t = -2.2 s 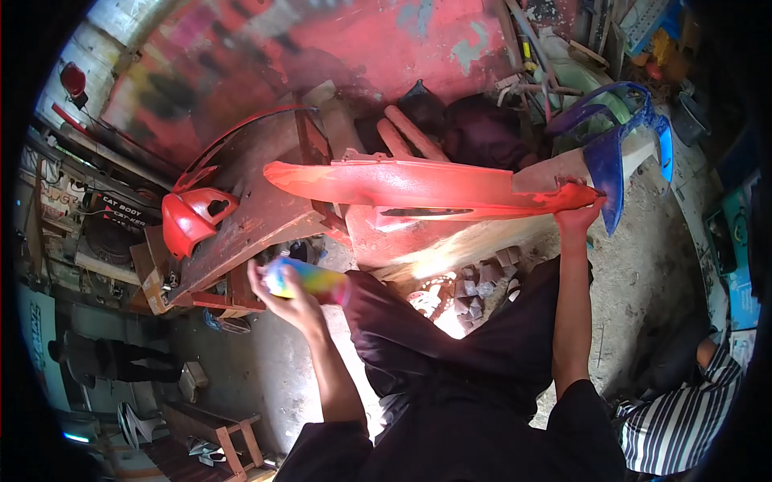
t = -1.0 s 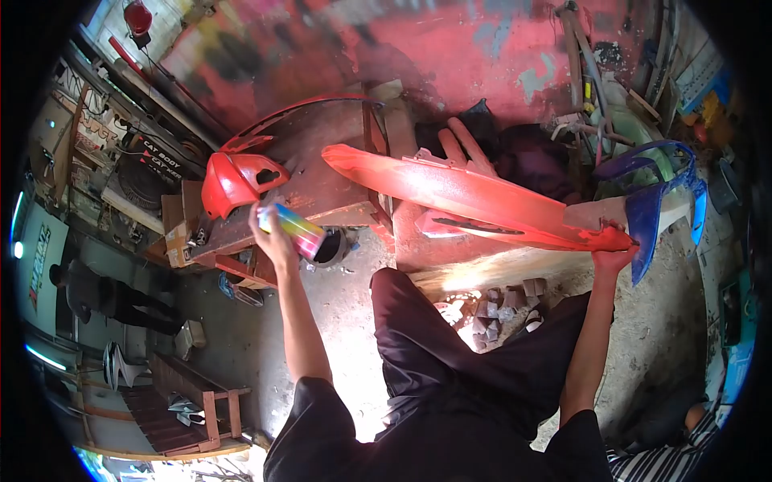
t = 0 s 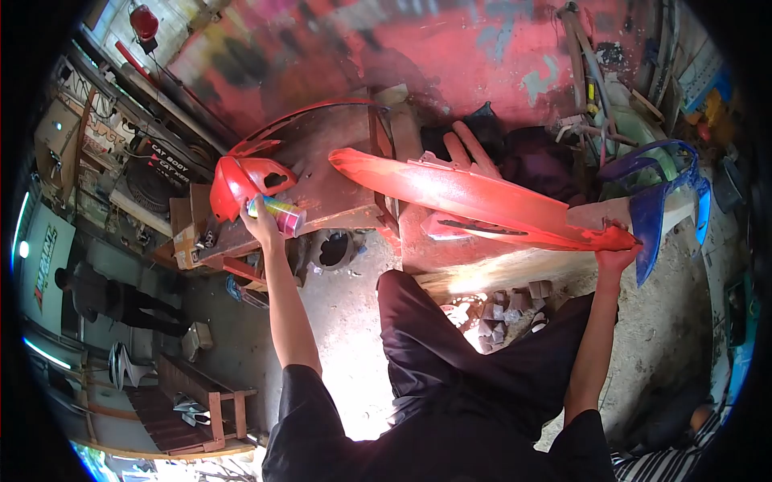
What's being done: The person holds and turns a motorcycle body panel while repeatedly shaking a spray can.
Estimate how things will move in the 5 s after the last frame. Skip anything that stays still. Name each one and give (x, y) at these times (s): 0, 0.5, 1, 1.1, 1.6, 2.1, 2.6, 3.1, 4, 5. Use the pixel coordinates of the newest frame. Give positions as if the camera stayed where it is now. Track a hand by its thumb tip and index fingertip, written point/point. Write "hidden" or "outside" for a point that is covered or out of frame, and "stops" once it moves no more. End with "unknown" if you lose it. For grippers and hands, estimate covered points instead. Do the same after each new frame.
multicolored spray paint can: (276, 214) (281, 225) (306, 241) (315, 240) (317, 246) (346, 260) (374, 261) (390, 268) (440, 278) (421, 260)
left hand: (258, 194)/(247, 195) (260, 207)/(251, 205) (283, 224)/(273, 220) (295, 220)/(282, 217) (297, 230)/(283, 227) (325, 244)/(308, 237) (365, 241)/(339, 234) (383, 248)/(351, 237) (447, 269)/(432, 245) (421, 245)/(396, 219)

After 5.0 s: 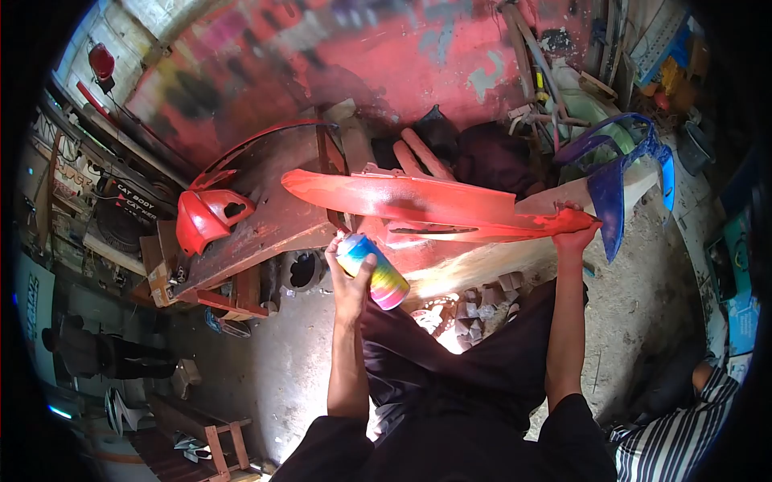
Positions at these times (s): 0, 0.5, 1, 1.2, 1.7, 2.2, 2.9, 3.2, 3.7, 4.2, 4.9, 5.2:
long red motorcycle side panel: (434, 205) (434, 203) (434, 205) (435, 204) (436, 206) (437, 206) (437, 204) (437, 206) (437, 206) (442, 202) (455, 207) (463, 210)
multicolored spray paint can: (373, 271) (371, 280) (367, 284) (379, 291) (319, 277) (318, 285) (345, 289) (319, 278) (370, 278) (447, 285) (468, 272) (547, 273)
left hand: (369, 257)/(344, 235) (335, 258)/(368, 248) (339, 261)/(370, 250) (364, 266)/(350, 246) (307, 253)/(278, 244) (309, 264)/(275, 257) (337, 270)/(315, 255) (305, 257)/(271, 252) (370, 258)/(330, 244) (458, 274)/(440, 249) (481, 252)/(460, 226) (559, 266)/(553, 225)

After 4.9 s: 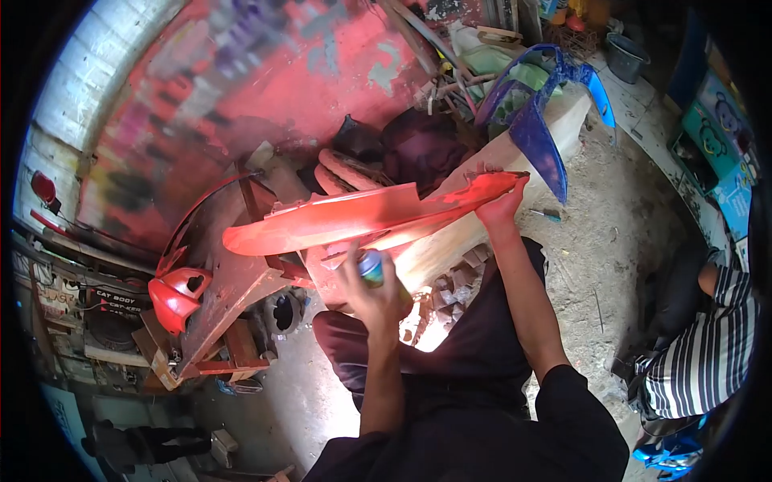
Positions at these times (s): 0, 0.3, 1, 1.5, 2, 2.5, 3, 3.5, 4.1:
multicolored spray paint can: (381, 281) (453, 258) (427, 248) (405, 249) (421, 248) (459, 283) (340, 309) (317, 277) (315, 281)
left hand: (389, 257)/(356, 240) (470, 244)/(441, 207) (437, 220)/(407, 197) (415, 218)/(382, 199) (429, 219)/(399, 199) (481, 279)/(448, 229) (338, 295)/(305, 288) (323, 268)/(296, 262) (317, 270)/(297, 263)
right hand: (532, 177)/(500, 167) (532, 174)/(499, 167) (533, 174)/(499, 163) (533, 174)/(499, 165) (531, 173)/(498, 162) (532, 174)/(499, 164) (527, 178)/(495, 172) (519, 167)/(495, 166) (506, 164)/(487, 164)

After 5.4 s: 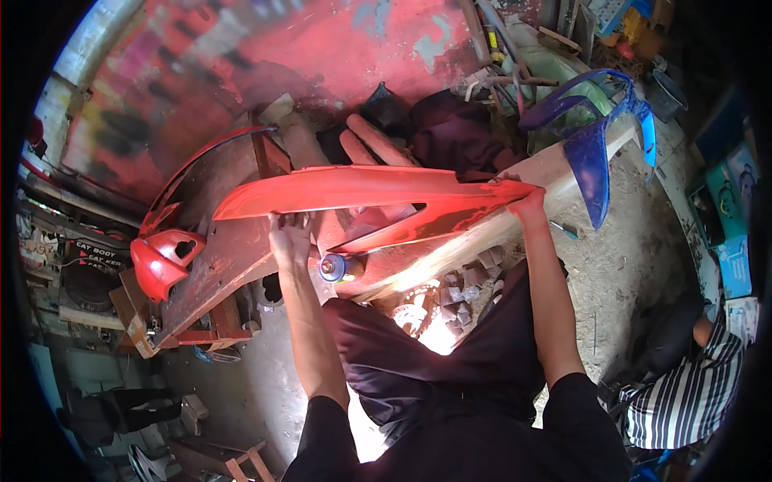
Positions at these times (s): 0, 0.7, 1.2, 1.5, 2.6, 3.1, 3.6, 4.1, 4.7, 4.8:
multicolored spray paint can: (339, 268) (339, 268) (339, 268) (339, 268) (412, 323) (397, 326) (401, 319) (400, 315) (414, 310) (447, 318)
left hand: (269, 213)/(281, 201) (261, 210)/(279, 199) (261, 226)/(282, 222) (338, 268)/(294, 255) (392, 303)/(381, 289) (368, 299)/(399, 296) (381, 293)/(371, 272) (394, 290)/(359, 271) (412, 294)/(383, 283) (449, 303)/(424, 283)
right hand: (532, 179)/(515, 170) (539, 183)/(509, 170) (533, 181)/(496, 179) (530, 182)/(493, 183) (415, 318)/(409, 297) (513, 209)/(492, 212) (518, 192)/(483, 191) (528, 193)/(492, 194) (526, 199)/(491, 200) (527, 200)/(492, 199)

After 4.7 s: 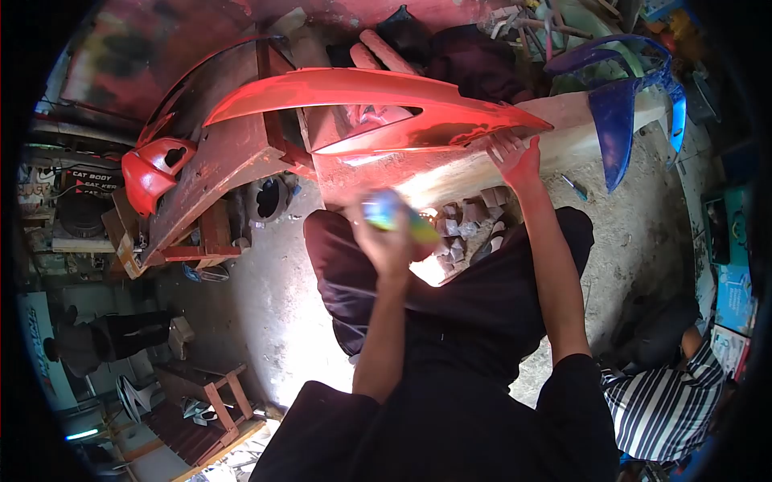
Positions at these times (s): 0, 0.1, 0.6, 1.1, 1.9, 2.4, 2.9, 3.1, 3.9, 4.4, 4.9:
multicolored spray paint can: (401, 223) (436, 237) (432, 204) (424, 179) (463, 193) (479, 192) (490, 180) (489, 177) (521, 186) (558, 195) (570, 209)
left hand: (399, 203)/(369, 185) (440, 219)/(415, 190) (451, 197)/(431, 160) (441, 163)/(425, 132) (478, 185)/(430, 147) (476, 211)/(467, 181) (469, 213)/(469, 178) (473, 211)/(471, 177) (330, 170)/(335, 161) (318, 175)/(321, 167) (320, 177)/(324, 170)
right hand: (541, 134)/(503, 128) (542, 135)/(505, 128) (542, 140)/(506, 130) (551, 149)/(517, 136) (454, 226)/(479, 165) (478, 176)/(499, 144) (480, 153)/(503, 128) (480, 146)/(499, 119) (522, 148)/(543, 133) (561, 154)/(582, 144) (568, 174)/(586, 161)

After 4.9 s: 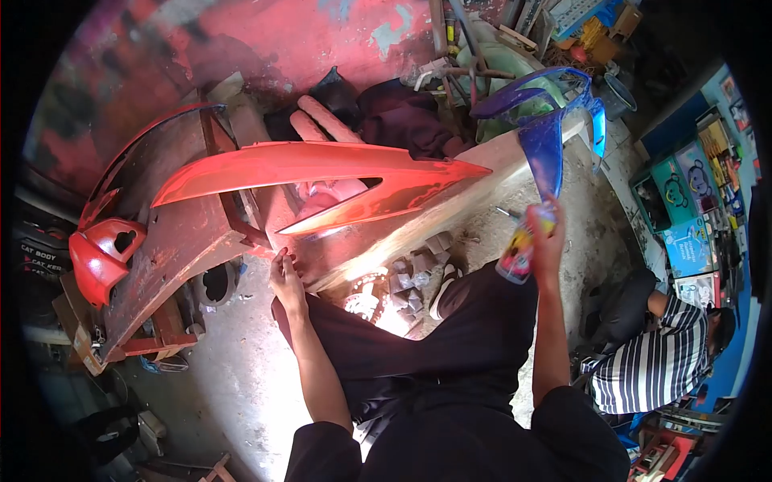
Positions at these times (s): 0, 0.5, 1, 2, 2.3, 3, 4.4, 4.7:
multicolored spray paint can: (528, 242) (525, 247) (536, 240) (493, 273) (493, 274) (497, 257) (475, 240) (447, 248)
left hand: (286, 257)/(287, 249) (285, 256)/(284, 247) (273, 248)/(274, 237) (274, 245)/(288, 235) (276, 245)/(290, 235) (271, 234)/(286, 221) stops
right hand: (524, 214)/(535, 200) (528, 214)/(543, 202) (544, 206)/(557, 195) (487, 243)/(502, 218) (487, 244)/(500, 220) (493, 226)/(505, 208) (467, 205)/(483, 183) (432, 215)/(448, 189)

